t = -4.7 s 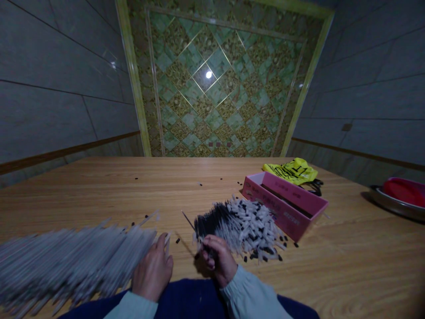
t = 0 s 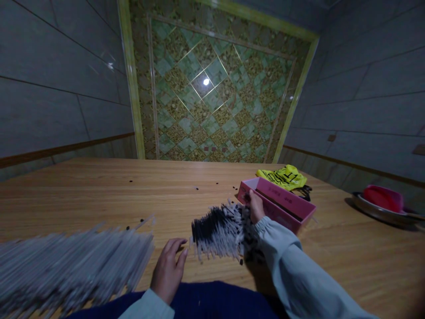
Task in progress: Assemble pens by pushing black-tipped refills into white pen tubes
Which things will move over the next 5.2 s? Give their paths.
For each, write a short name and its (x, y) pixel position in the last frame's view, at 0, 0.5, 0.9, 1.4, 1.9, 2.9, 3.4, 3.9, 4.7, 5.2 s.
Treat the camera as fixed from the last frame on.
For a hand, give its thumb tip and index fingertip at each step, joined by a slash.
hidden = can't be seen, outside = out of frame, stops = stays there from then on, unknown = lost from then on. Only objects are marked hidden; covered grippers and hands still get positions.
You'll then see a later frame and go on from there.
translucent white pen tube: (143, 223) (143, 223) (143, 223) (143, 223) (143, 223) (142, 224) (158, 224) (170, 239) (147, 243) (132, 245)
left hand: (185, 249)/(188, 242) (183, 249)/(186, 241) (180, 249)/(184, 240) (178, 247)/(180, 239) (173, 256)/(175, 240) (175, 255)/(179, 239) (178, 247)/(179, 239) (177, 239)/(181, 235) unknown
right hand: (250, 189)/(246, 195) (211, 218)/(208, 213) (187, 245)/(185, 242) (182, 243)/(184, 242) (159, 216)/(158, 216) (148, 222)/(148, 216) (168, 226)/(171, 224) (174, 257)/(173, 255) (158, 295)/(161, 289) (154, 299)/(159, 292)

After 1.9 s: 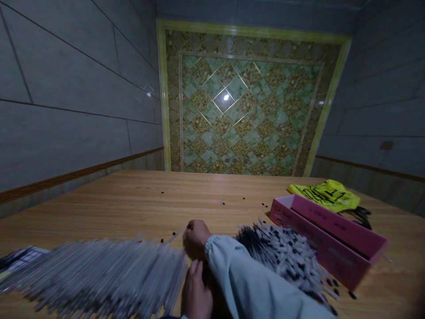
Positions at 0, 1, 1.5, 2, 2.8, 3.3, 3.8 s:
translucent white pen tube: (177, 236) (174, 238) (188, 240) (203, 260) (181, 260) (167, 260) (167, 260)
left hand: (204, 279)/(205, 260) (207, 279)/(209, 260) (210, 269)/(210, 259) (210, 260)/(213, 256) unknown
right hand: (189, 230)/(188, 231) (179, 236)/(178, 230) (197, 242)/(200, 241) (208, 282)/(206, 279) outside/(195, 318) outside outside

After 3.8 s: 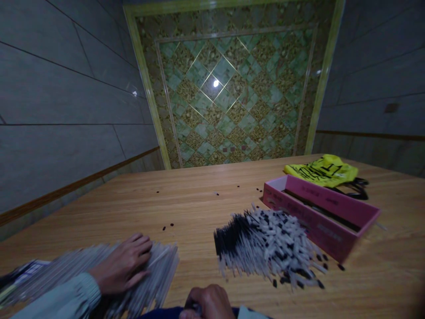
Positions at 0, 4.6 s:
left hand: (151, 265)/(148, 267) (208, 235)/(202, 224)
right hand: outside/(185, 311) (217, 244)/(215, 247)

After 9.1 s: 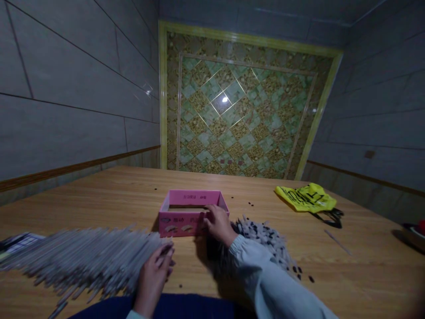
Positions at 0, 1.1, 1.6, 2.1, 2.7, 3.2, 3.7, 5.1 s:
translucent white pen tube: hidden (166, 264) (171, 268) (181, 259) (193, 265) (189, 262) (190, 263) (198, 263)
left hand: (174, 249)/(172, 246) (162, 272)/(163, 270) (163, 272)/(162, 282) (185, 258)/(181, 253) (196, 262)/(195, 258) (192, 261)/(191, 258) (193, 261)/(192, 257) (194, 268)/(200, 263)
right hand: (207, 220)/(204, 209) outside unknown

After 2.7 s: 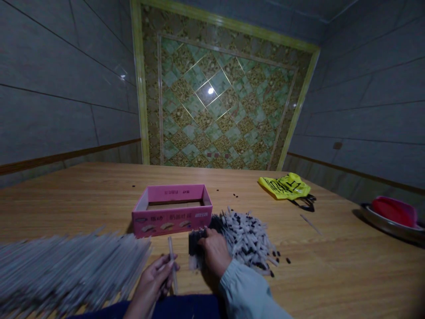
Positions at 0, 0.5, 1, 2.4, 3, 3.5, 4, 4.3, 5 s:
left hand: (175, 261)/(176, 256) (172, 260)/(172, 257) (173, 260)/(173, 255) (174, 268)/(181, 261) (175, 267)/(179, 260) (176, 268)/(180, 261) stops
right hand: (203, 246)/(200, 248) (210, 243)/(202, 236) (198, 245)/(198, 246) (193, 259)/(188, 255) (250, 255)/(246, 252) (209, 257)/(210, 236) (194, 281)/(205, 245) (193, 281)/(199, 247) (247, 231)/(248, 222)

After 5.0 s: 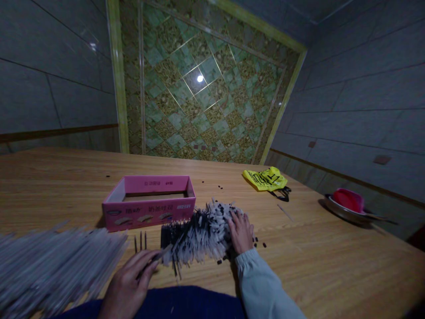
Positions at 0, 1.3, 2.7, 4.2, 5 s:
small translucent pen cap: hidden (221, 246) (176, 257) stops
left hand: (157, 262)/(161, 254) (157, 263)/(159, 254) (151, 266)/(160, 256) (147, 271)/(162, 258) (145, 272)/(162, 259)
right hand: (230, 220)/(231, 212) (220, 251)/(218, 248) (179, 258)/(181, 252) (182, 260)/(177, 259) (185, 253)/(181, 252)

